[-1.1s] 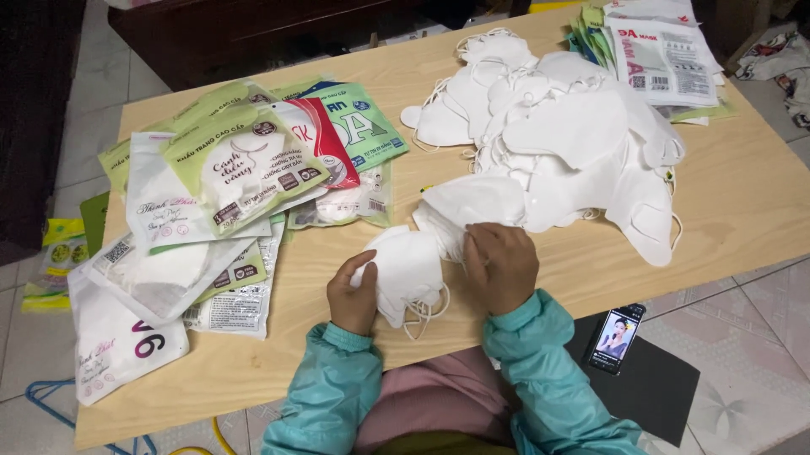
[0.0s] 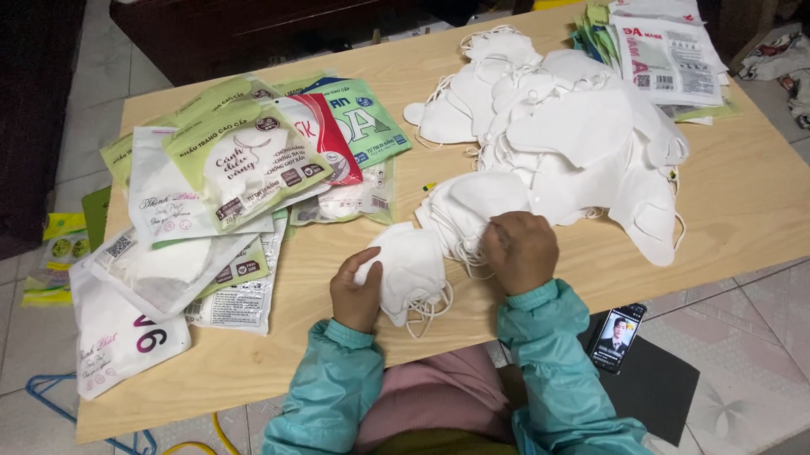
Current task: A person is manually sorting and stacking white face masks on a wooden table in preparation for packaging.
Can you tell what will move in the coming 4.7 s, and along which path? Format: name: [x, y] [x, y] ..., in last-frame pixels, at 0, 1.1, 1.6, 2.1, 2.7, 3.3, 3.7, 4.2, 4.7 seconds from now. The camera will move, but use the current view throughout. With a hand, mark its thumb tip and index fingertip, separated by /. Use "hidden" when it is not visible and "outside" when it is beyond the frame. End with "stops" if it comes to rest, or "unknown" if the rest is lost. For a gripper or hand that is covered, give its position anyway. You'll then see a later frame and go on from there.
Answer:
stack of white face masks: [408, 267] [402, 244] [399, 238] [401, 237] [391, 235] [397, 236] [396, 240] stops
white folded face mask: [481, 206] [403, 234] hidden hidden hidden hidden hidden hidden hidden
white folded face mask: hidden [474, 199] [403, 224] [402, 225] hidden hidden hidden hidden hidden
white folded face mask: hidden hidden [468, 197] [472, 197] [387, 214] [394, 221] hidden hidden hidden
white folded face mask: hidden hidden hidden hidden [468, 197] [491, 199] [406, 216] [404, 228] hidden
white folded face mask: hidden hidden hidden hidden hidden hidden [479, 204] [483, 201] [447, 200]
left hand: [379, 265]/[377, 249] [375, 232]/[372, 208] [373, 223]/[370, 209] [369, 221]/[366, 205] [372, 214]/[368, 206] [370, 219]/[364, 202] [372, 217]/[373, 210] stops
right hand: [493, 229]/[492, 222] [479, 212]/[475, 207] [393, 254]/[392, 245] [472, 222]/[471, 217] [383, 246]/[388, 247] [485, 221]/[483, 214] [395, 248]/[397, 243] [472, 232]/[478, 223] [438, 226]/[437, 223]

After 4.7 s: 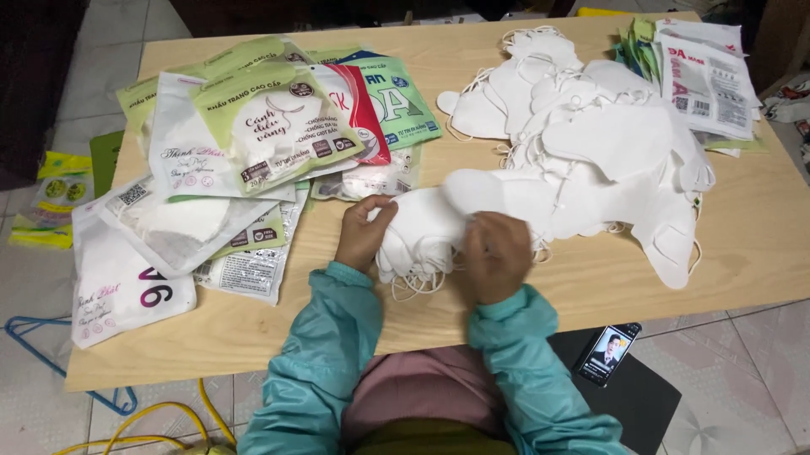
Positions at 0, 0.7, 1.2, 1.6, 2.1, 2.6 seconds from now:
white folded face mask: [487, 198] [421, 213] hidden hidden hidden hidden
white folded face mask: hidden [506, 203] [455, 200] [420, 207] [426, 211] [427, 212]
left hand: [393, 204]/[393, 202] [397, 206]/[393, 207] [390, 205]/[392, 189] [395, 212]/[374, 169] [396, 213]/[400, 193] [396, 216]/[403, 200]
right hand: [472, 224]/[471, 220] [500, 231]/[504, 224] [448, 225]/[447, 214] [443, 230]/[443, 224] [504, 231]/[501, 227] [505, 223]/[509, 218]

